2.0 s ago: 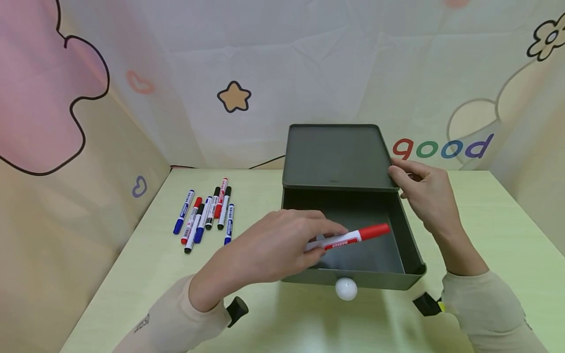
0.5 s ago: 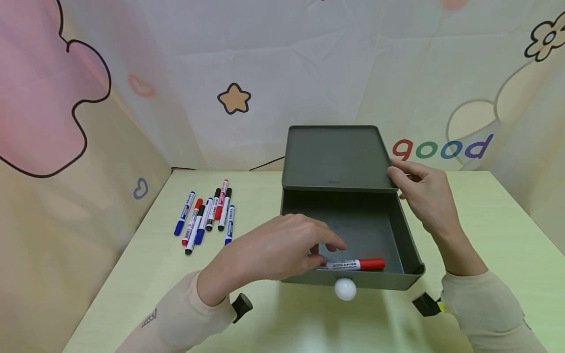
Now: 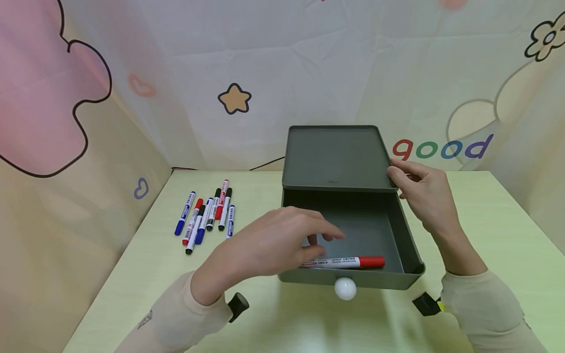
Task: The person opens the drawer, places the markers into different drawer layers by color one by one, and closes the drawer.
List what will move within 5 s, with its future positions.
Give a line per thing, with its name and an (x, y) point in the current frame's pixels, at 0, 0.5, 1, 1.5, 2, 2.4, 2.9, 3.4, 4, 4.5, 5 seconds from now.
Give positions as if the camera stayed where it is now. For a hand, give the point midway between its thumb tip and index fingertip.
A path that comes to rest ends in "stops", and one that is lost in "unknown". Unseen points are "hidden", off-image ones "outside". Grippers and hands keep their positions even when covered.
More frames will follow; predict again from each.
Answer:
left hand: (331, 243) (322, 225) (306, 200) (282, 183) (264, 175) (250, 172) (238, 169) (232, 169) (228, 172) (227, 177) (228, 182)

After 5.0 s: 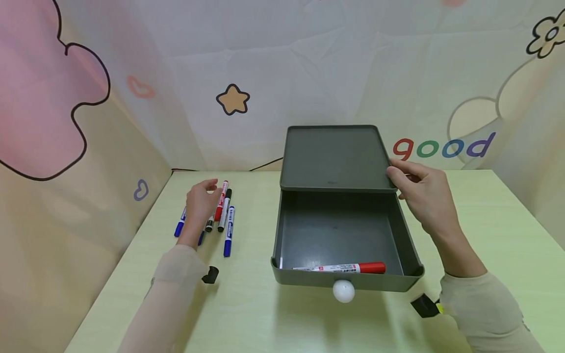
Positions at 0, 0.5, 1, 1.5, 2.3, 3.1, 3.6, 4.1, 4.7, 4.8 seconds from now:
red-capped white marker with red label: (222, 200) (222, 200) (222, 200) (222, 200) (222, 197) (223, 195) (223, 189) (220, 185) (219, 179) (218, 179)
left hand: (227, 183) (228, 190) (227, 192) (228, 197) (230, 198) (230, 200) (229, 197) (227, 186) (226, 183) (225, 182)

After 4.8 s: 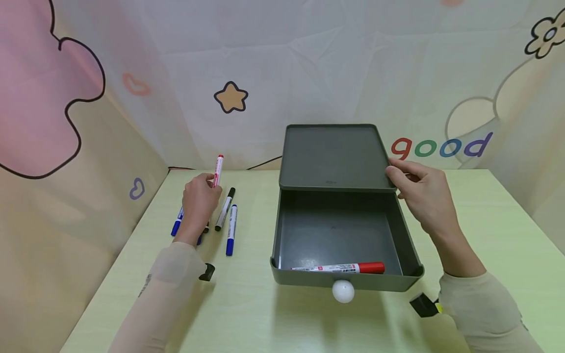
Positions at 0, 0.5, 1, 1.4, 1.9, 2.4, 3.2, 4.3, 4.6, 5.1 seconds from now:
red-capped white marker with red label: (216, 177) (218, 172) (220, 167) (220, 163) (221, 160) (221, 156) (231, 148) (280, 153) (296, 160) (318, 182)
left hand: (223, 181) (224, 178) (225, 173) (226, 170) (226, 168) (227, 164) (235, 159) (280, 168) (292, 175) (312, 192)

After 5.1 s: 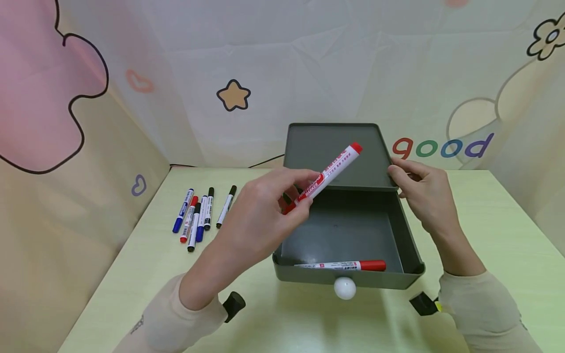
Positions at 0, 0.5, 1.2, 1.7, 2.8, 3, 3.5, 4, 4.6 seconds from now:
red-capped white marker with red label: (321, 180) (335, 196) (344, 222) (343, 237) (337, 260) stops
left hand: (315, 190) (323, 204) (331, 223) (330, 235) (331, 238) (331, 234) (319, 218) (297, 208) (267, 198)

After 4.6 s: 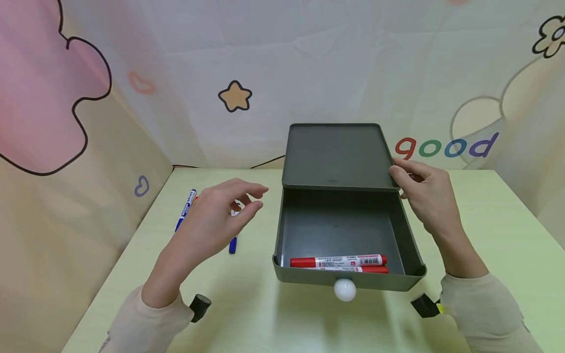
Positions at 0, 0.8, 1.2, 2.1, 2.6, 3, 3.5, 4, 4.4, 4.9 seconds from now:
left hand: (268, 198) (230, 183) (214, 178) (197, 187) (197, 197) (195, 204) (196, 210) (196, 215) (196, 218) (199, 222)

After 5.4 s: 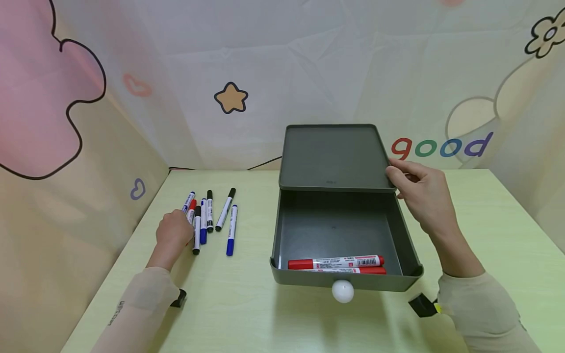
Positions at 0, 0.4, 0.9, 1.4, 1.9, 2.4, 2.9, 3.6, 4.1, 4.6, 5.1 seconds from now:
red-capped white marker: (189, 222) (187, 220) (185, 210) (186, 200) (184, 191) (188, 186) (192, 183) (205, 182) (218, 181) (231, 182) (248, 182)
left hand: (195, 225) (196, 224) (195, 212) (194, 203) (193, 197) (195, 194) (198, 193) (210, 190) (222, 189) (235, 191) (250, 191)

